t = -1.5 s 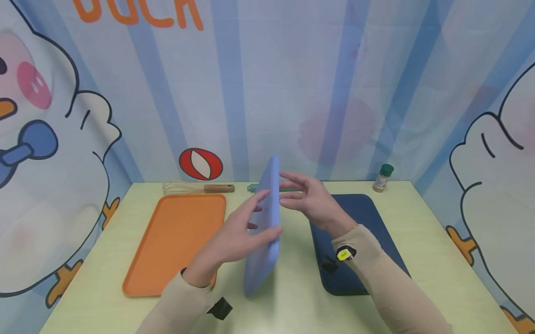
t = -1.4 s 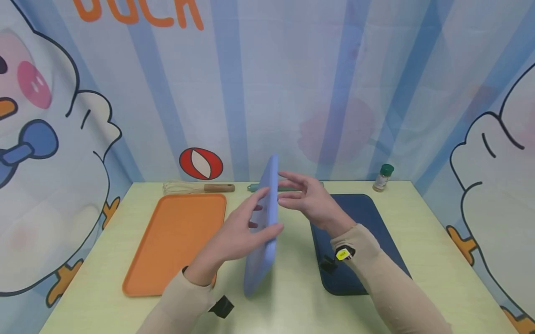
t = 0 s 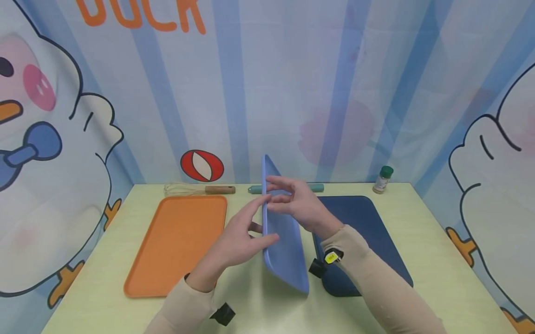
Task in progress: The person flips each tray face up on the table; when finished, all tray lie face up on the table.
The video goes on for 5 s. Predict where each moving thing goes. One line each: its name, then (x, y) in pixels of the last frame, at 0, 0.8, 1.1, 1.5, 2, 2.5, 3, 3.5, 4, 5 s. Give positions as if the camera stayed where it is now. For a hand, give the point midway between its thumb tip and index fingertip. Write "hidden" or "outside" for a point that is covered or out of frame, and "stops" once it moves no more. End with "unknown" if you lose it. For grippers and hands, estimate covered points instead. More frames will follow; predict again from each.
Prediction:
light blue tray: (283, 224) (288, 223) (288, 222) (280, 217) (274, 217) (270, 213) (269, 213) (268, 214) (269, 218) (268, 230)
left hand: (274, 210) (270, 215) (268, 215) (256, 214) (248, 214) (240, 212) (236, 213) (234, 216) (236, 223) (235, 234)
right hand: (266, 189) (260, 197) (259, 200) (271, 201) (296, 199) (299, 216) (301, 219) (302, 220) (304, 223) (303, 232)

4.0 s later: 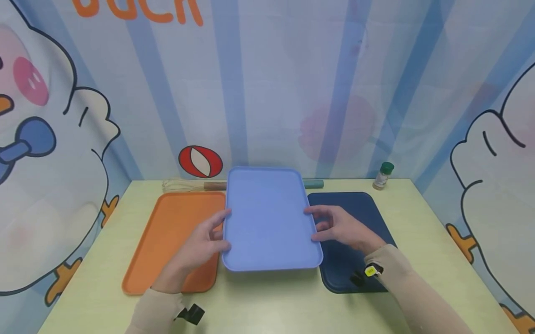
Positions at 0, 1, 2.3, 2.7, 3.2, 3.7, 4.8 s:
light blue tray: (268, 215) (268, 227) (266, 235) stops
left hand: (235, 221) (234, 231) (230, 238) (232, 246) (233, 248) (234, 242) (235, 243)
right hand: (304, 220) (302, 229) (300, 236) (301, 238) (302, 240) stops

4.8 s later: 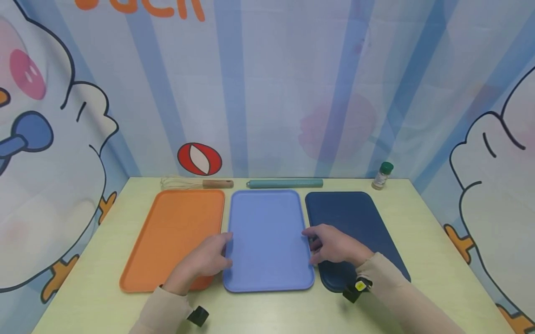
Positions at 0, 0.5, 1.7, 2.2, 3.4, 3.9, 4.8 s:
left hand: (234, 241) (235, 240) (240, 235) (257, 233) (310, 242) (323, 242) (333, 246)
right hand: (303, 241) (303, 241) (302, 237) (314, 228) (353, 212) (362, 214) (361, 214)

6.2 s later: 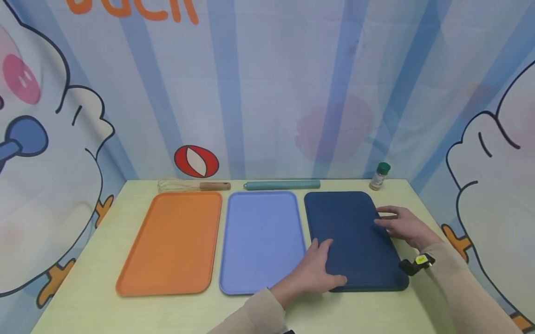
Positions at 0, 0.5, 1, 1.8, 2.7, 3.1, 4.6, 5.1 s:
dark navy tray: (352, 238) (352, 237) (354, 237) (355, 233) (357, 228) (358, 227) (352, 223) (350, 222)
right hand: (367, 212) (368, 211) (371, 208) (376, 208) (379, 200) (379, 197) (369, 189) (364, 188)

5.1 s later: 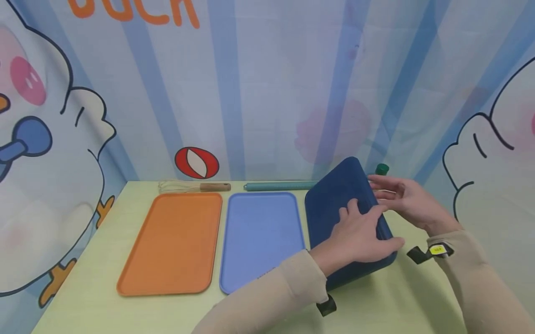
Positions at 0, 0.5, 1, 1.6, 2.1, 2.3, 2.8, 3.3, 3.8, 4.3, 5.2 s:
left hand: (387, 217) (379, 211) (372, 208) (364, 207) (358, 209) (356, 210) (354, 213) (349, 212) (342, 211) (335, 210) (324, 210)
right hand: (362, 188) (355, 184) (349, 181) (341, 179) (336, 182) (335, 182) (332, 185) (331, 187) (349, 193) (362, 208) (368, 215)

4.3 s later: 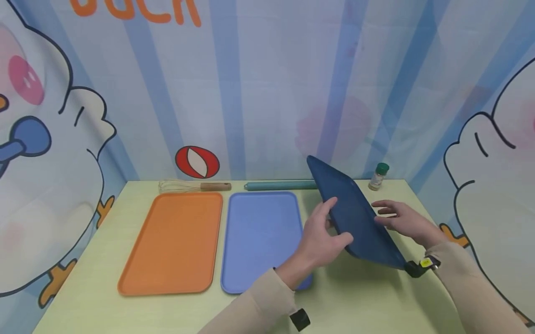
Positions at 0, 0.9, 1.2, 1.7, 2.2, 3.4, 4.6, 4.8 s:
dark navy tray: (355, 215) (351, 212) (351, 212) (351, 215) (350, 220) (349, 230) stops
left hand: (336, 210) (325, 210) (321, 214) (317, 218) (314, 222) (313, 237) (316, 239) (318, 240)
right hand: (363, 207) (369, 214) (371, 214) (373, 216) (374, 219) (374, 228) (377, 231) (377, 231)

